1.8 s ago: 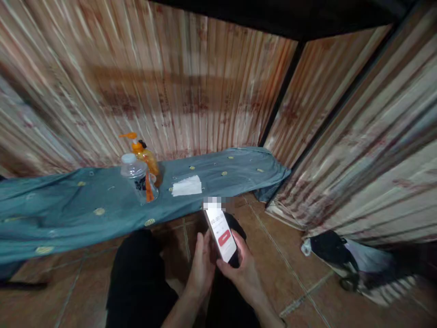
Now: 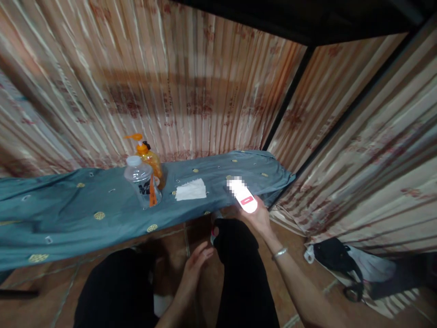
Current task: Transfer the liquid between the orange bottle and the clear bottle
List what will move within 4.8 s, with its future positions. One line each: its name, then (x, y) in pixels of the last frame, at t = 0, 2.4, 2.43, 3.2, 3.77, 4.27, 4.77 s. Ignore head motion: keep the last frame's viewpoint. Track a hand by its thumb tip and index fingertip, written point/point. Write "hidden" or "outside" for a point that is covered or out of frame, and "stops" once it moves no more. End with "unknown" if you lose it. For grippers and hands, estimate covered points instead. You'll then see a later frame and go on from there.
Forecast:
smartphone: (242, 195) (275, 171) stops
left hand: (205, 248)/(208, 244) (207, 244)/(213, 239) (207, 244)/(213, 239) (142, 247)/(143, 236) (158, 187)/(124, 178) unknown
right hand: (241, 210)/(249, 199) (246, 223)/(244, 220) (244, 222)/(241, 219) (186, 214)/(181, 211) (202, 217)/(198, 212) (144, 179)/(148, 164) (135, 173)/(143, 166)

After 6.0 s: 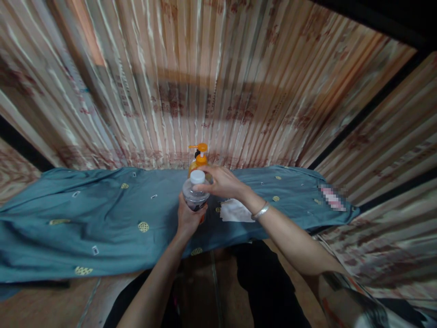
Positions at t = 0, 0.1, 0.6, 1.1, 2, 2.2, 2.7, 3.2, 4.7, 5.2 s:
white bottle cap: (197, 177) (197, 176) (197, 175) (196, 178) hidden hidden (196, 175) (197, 174) hidden (300, 208)
left hand: (205, 204)/(190, 192) (206, 204)/(190, 192) (206, 205)/(190, 192) (205, 204)/(189, 191) (206, 204)/(189, 191) (206, 204)/(189, 191) (206, 204)/(190, 191) (206, 204)/(189, 192) (204, 204)/(182, 188) (203, 205)/(176, 185)
right hand: (189, 186)/(193, 177) (188, 184)/(198, 175) (191, 182)/(200, 174) (201, 182)/(193, 177) unknown

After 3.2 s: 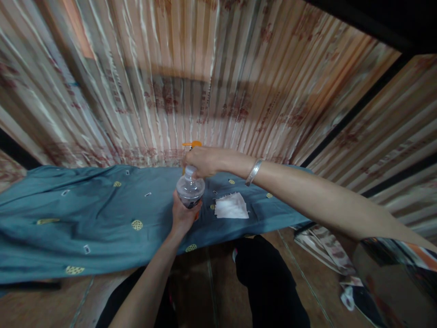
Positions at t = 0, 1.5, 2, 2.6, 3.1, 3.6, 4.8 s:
white bottle cap: (190, 170) hidden (292, 204) stops
orange bottle: (193, 166) (193, 166) (193, 166) (199, 167) (203, 166) (237, 173) (240, 195)
orange pump dispenser top: (195, 144) (195, 144) (195, 144) (195, 148) (201, 146) (257, 139) (280, 169)
left hand: (200, 202)/(184, 189) (199, 202)/(177, 186) (198, 202)/(170, 183) (199, 205)/(175, 186) (198, 204)/(177, 185) (183, 212)/(165, 202) (228, 213)/(214, 197)
right hand: (195, 178)/(187, 173) (283, 199)/(287, 197) (235, 197)/(241, 184) (189, 187)/(194, 169) (192, 186)/(198, 174) (223, 183)/(229, 175) (223, 176)/(223, 176)

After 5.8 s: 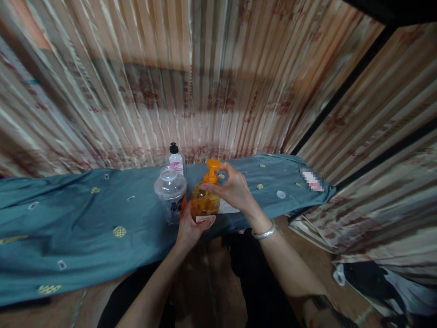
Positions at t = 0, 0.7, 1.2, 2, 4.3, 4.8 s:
orange bottle: (206, 200) (206, 200) (206, 200) (205, 200) (211, 208) (211, 208)
orange pump dispenser top: (213, 170) (212, 172) (212, 171) (208, 171) (241, 175) (239, 176)
left hand: (213, 216)/(199, 201) (213, 217)/(199, 202) (213, 216)/(200, 201) (213, 216)/(199, 200) (218, 224)/(202, 206) (218, 227)/(204, 209)
right hand: (199, 183)/(211, 174) (202, 188)/(202, 174) (202, 186)/(207, 174) (202, 190)/(203, 176) (243, 176)/(237, 175) (252, 179)/(242, 171)

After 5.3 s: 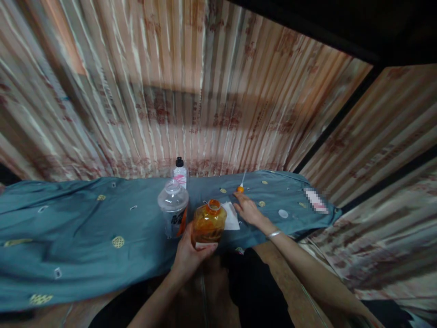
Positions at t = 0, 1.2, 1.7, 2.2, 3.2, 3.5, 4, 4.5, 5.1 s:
clear bottle with black and orange label: (173, 209) (173, 209) (173, 209) (176, 206) (181, 217) (180, 218) (185, 227) (190, 245) (176, 226)
orange bottle: hidden (168, 226) (222, 203) (228, 196) (228, 204) stops
right hand: (235, 204)/(230, 195) (192, 243)/(193, 209) (212, 234)/(214, 215) (217, 215)/(224, 205) unknown

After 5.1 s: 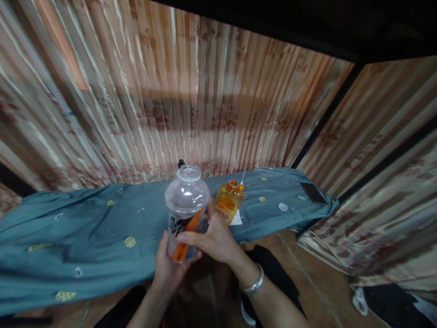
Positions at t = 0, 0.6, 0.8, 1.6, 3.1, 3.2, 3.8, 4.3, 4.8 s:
orange bottle: (229, 200) (229, 202) (238, 192) (228, 199) stops
left hand: (170, 229)/(183, 224) (165, 217)/(180, 215) (166, 221)/(178, 214) (168, 225)/(176, 218) (163, 224)/(165, 222) (163, 225)/(165, 222) (166, 231)/(163, 215) (162, 234)/(158, 215) (162, 231)/(156, 213)
right hand: (170, 243)/(191, 196) (221, 212)/(228, 194) (230, 200)/(233, 195) (222, 211)/(227, 197) (218, 211)/(227, 195) (218, 211)/(227, 195) (222, 213)/(228, 195) (222, 213)/(226, 190) (220, 212)/(225, 188)

